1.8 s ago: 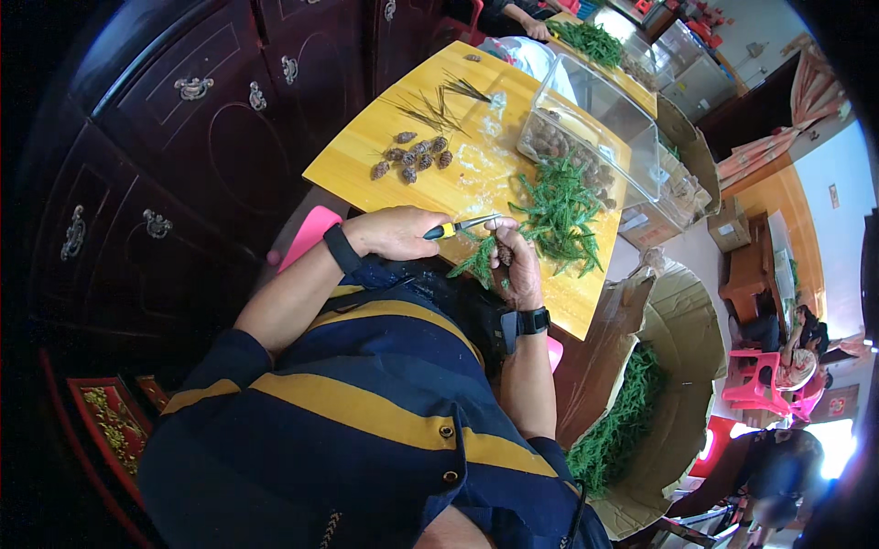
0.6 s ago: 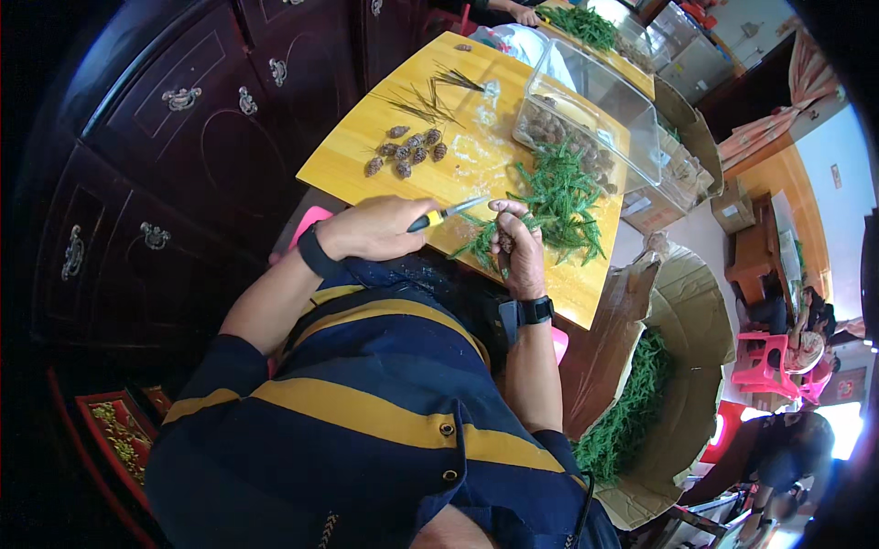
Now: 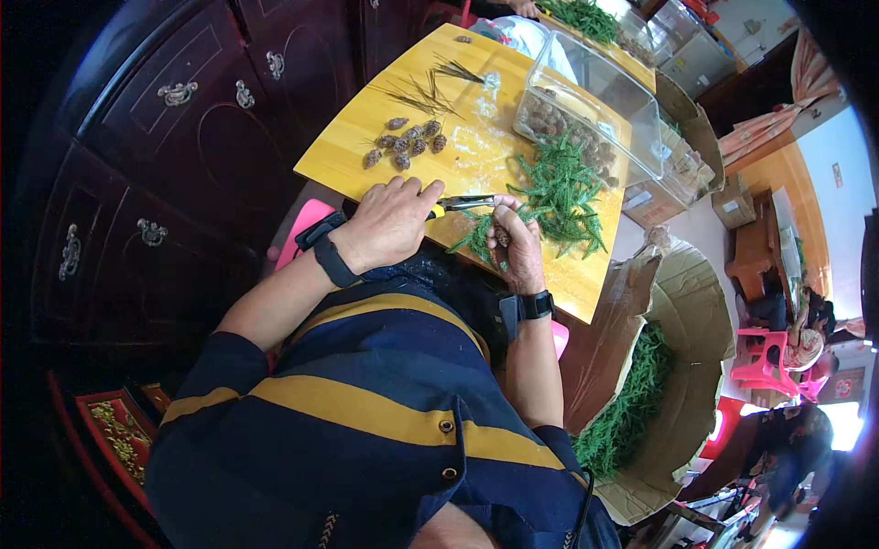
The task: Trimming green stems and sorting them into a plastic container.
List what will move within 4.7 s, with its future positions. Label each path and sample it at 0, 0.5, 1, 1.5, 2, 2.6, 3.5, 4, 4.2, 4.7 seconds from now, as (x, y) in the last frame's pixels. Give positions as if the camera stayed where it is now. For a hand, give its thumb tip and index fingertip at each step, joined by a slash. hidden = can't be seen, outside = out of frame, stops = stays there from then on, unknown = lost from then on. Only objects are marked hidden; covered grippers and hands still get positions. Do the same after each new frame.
yellow and black pliers: (439, 207) (436, 208) (432, 217) (436, 198) (456, 180) (455, 169) (446, 169) stops
green fir sprig: hidden hidden hidden hidden hidden hidden (580, 226) (618, 213) (567, 199) (538, 190)
small brown pine cone: hidden hidden hidden hidden hidden hidden hidden (431, 140) (468, 154) (485, 195)
left hand: (414, 221)/(434, 185) (412, 217)/(433, 189) (420, 232)/(431, 210) (429, 221)/(434, 198) (446, 199)/(435, 177) (459, 178)/(451, 165) (417, 159)/(417, 151) (431, 146)/(439, 132) (470, 167)/(479, 146) (482, 203)/(495, 182)
right hand: (501, 206)/(493, 203) (495, 207)/(491, 210) (491, 211)/(486, 213) (507, 203)/(498, 202) (489, 204)/(491, 196) (555, 204)/(572, 195) (578, 235)/(588, 233) (627, 229)/(634, 215) (589, 212)/(595, 194) (547, 203)/(551, 183)

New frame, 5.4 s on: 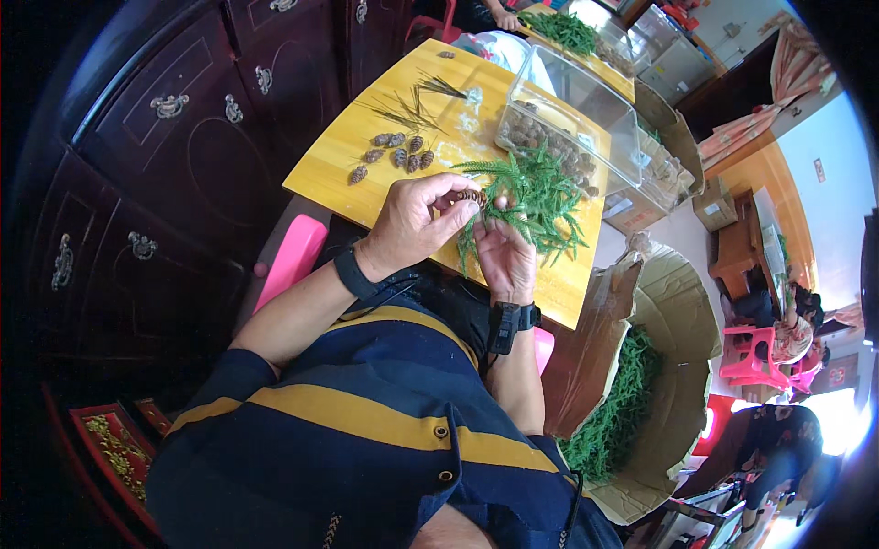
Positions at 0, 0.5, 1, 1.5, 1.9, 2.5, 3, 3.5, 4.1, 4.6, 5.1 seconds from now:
green fir sprig: (500, 203) (491, 207) (490, 210) (482, 216) (474, 214) (472, 217) (473, 215) (468, 215) (473, 233) stops
small brown pine cone: (468, 198) (454, 188) (456, 197) (449, 189) (450, 182) (453, 191) (447, 192) (455, 204) (458, 216) stops
left hand: (470, 205)/(474, 191) (456, 194)/(463, 182) (459, 204)/(466, 200) (453, 192)/(457, 187) (458, 188)/(461, 184) (459, 194)/(459, 184) (451, 203)/(453, 185) (455, 212)/(460, 193) (452, 221)/(464, 204) stops
right hand: (501, 222)/(513, 198) (502, 224)/(508, 202) (508, 224)/(504, 205) (491, 222)/(490, 214) (482, 225)/(481, 217) (470, 230)/(470, 216) (466, 228)/(459, 217) (482, 216)/(469, 220) (478, 214)/(486, 202) (488, 212)/(489, 209) (489, 214)/(484, 212)

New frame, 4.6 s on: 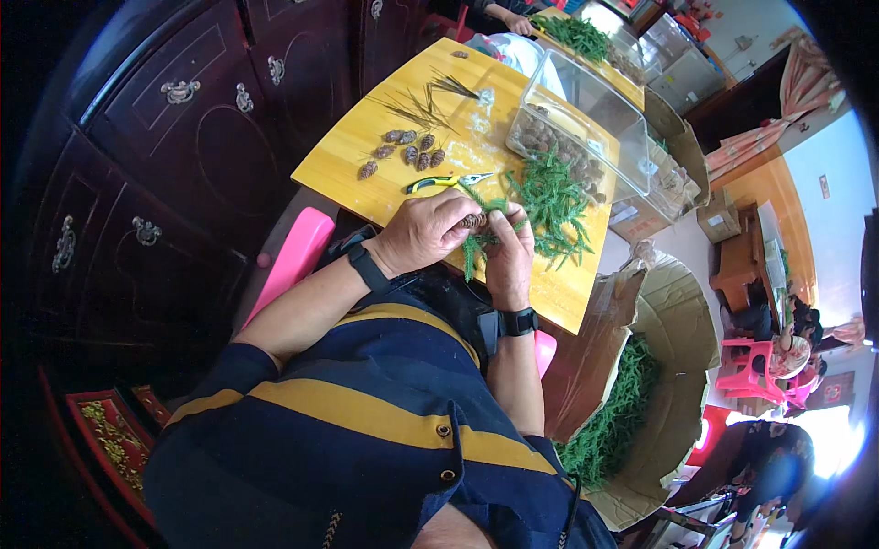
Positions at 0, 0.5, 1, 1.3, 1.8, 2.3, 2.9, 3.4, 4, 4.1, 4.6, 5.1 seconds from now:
small brown pine cone: (468, 221) (472, 220) (467, 215) (473, 221) (476, 224) (482, 231) (470, 245) (473, 242) (482, 245) stops
left hand: (466, 223)/(477, 209) (465, 223)/(473, 209) (461, 218)/(469, 205) (466, 220)/(477, 208) (468, 225)/(481, 214) (480, 236)/(490, 218) (479, 223)/(482, 218) (475, 221)/(478, 219) stops
right hand: (497, 213)/(498, 210) (498, 215)/(493, 212) (482, 222)/(477, 224) (487, 219)/(480, 218) (494, 223)/(490, 216) (503, 219)/(501, 210) (488, 229)/(483, 220) (494, 224)/(483, 214) (501, 214)/(493, 204) (498, 214)/(490, 206) (500, 216)/(491, 211) (502, 220)/(497, 211)

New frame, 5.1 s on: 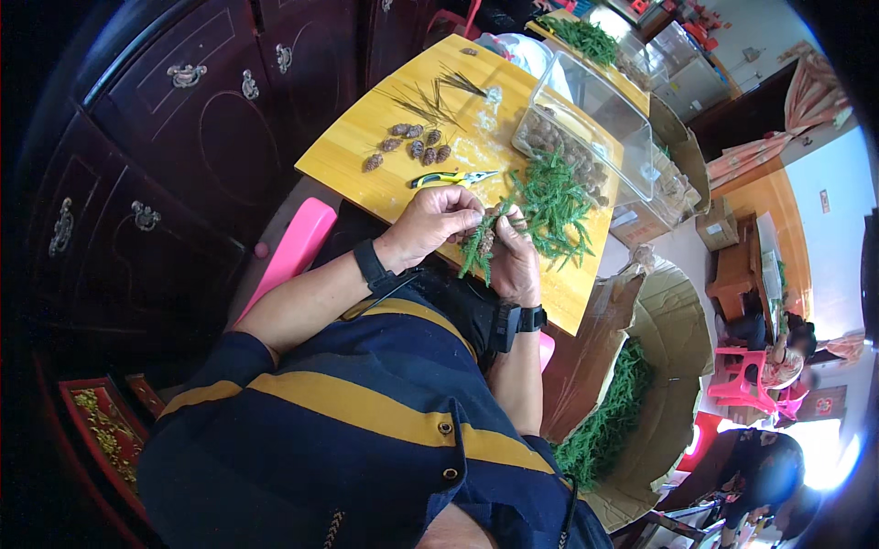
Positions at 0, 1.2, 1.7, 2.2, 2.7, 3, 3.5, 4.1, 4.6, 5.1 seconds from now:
green fir sprig: (481, 239) (475, 242) (489, 259) (488, 266) (482, 260) (480, 258) stops
small brown pine cone: (485, 242) (482, 245) (477, 251) (475, 261) (486, 264) (488, 260) (490, 253) hidden hidden hidden
left hand: (478, 217)/(479, 218) (478, 218)/(479, 219) (480, 228)/(482, 226) (484, 243)/(488, 239) (484, 237)/(482, 236) (484, 230)/(483, 229) (476, 224)/(477, 224) (480, 225)/(487, 221) (475, 228)/(476, 223) (468, 238)/(467, 237)
right hand: (506, 219)/(501, 210) (501, 225)/(497, 214) (499, 238)/(493, 226) (491, 243)/(489, 235) (493, 246)/(487, 233) (490, 244)/(488, 227) (490, 230)/(488, 219) (498, 226)/(487, 224) (488, 230)/(487, 222) (477, 243)/(479, 230)

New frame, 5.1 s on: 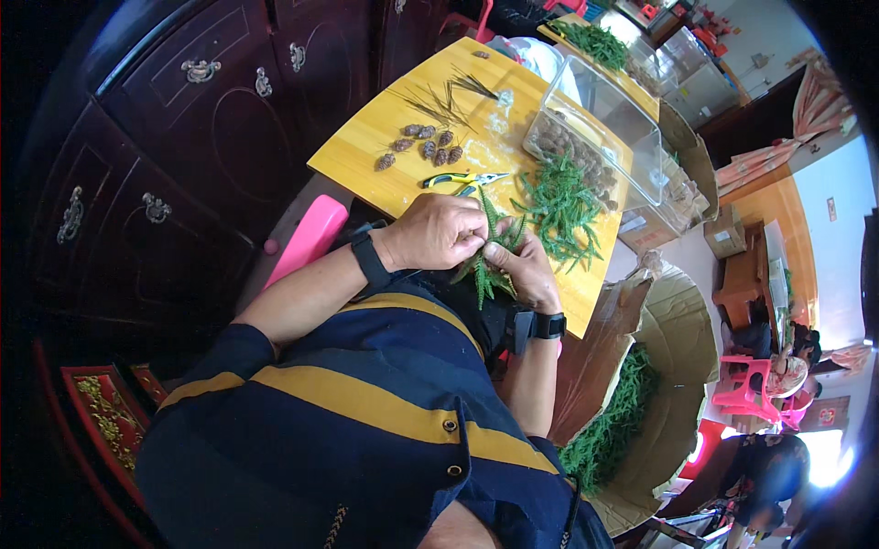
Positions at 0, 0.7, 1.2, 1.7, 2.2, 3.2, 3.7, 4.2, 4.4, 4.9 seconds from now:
yellow and black pliers: (464, 180) (464, 180) (467, 185) (475, 188) (491, 226) (494, 230) (485, 232) stops
green fir sprig: (489, 254) (492, 247) (533, 241) (545, 239) (545, 245) (532, 234) (524, 235) (528, 232) (536, 225) (528, 227)
small brown pine cone: hidden hidden (540, 244) (553, 245) (554, 243) (557, 239) (529, 250) (545, 241) stops
left hand: (478, 238)/(477, 237) (482, 230)/(478, 227) (458, 213)/(458, 181) (461, 203)/(455, 186) (459, 244)/(475, 220) (466, 247)/(480, 222) (455, 244)/(470, 220) (454, 247)/(467, 225) (451, 251)/(463, 227) (455, 249)/(472, 222)
right hand: (487, 244)/(489, 231) (493, 236)/(496, 226) (542, 226)/(539, 218) (562, 225)/(560, 221) (562, 224)/(558, 219) (546, 220)/(552, 217) (547, 228)/(534, 219) (534, 236)/(545, 218) (524, 233)/(555, 218) (527, 236)/(545, 220)

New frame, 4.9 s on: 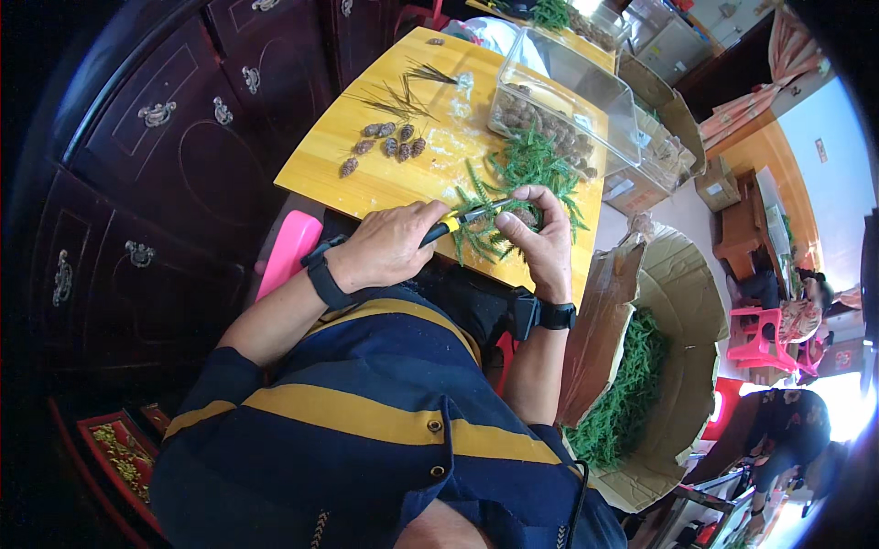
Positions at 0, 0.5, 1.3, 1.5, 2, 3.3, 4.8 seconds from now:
green fir sprig: (500, 209) (501, 226) (495, 215) (502, 225) (499, 221) (503, 222) (481, 213)
small brown pine cone: (522, 218) (522, 216) (522, 214) (514, 232) hidden hidden (497, 213)
left hand: (429, 243)/(442, 213) (437, 248)/(456, 218) (432, 250)/(443, 221) (434, 245)/(449, 214) (434, 242)/(449, 216) (432, 235)/(455, 198) (423, 237)/(428, 212)
right hand: (499, 219)/(517, 199) (518, 226)/(505, 208) (497, 211)/(509, 202) (509, 213)/(515, 202) (509, 215)/(508, 202) (522, 214)/(506, 205) (486, 206)/(489, 202)

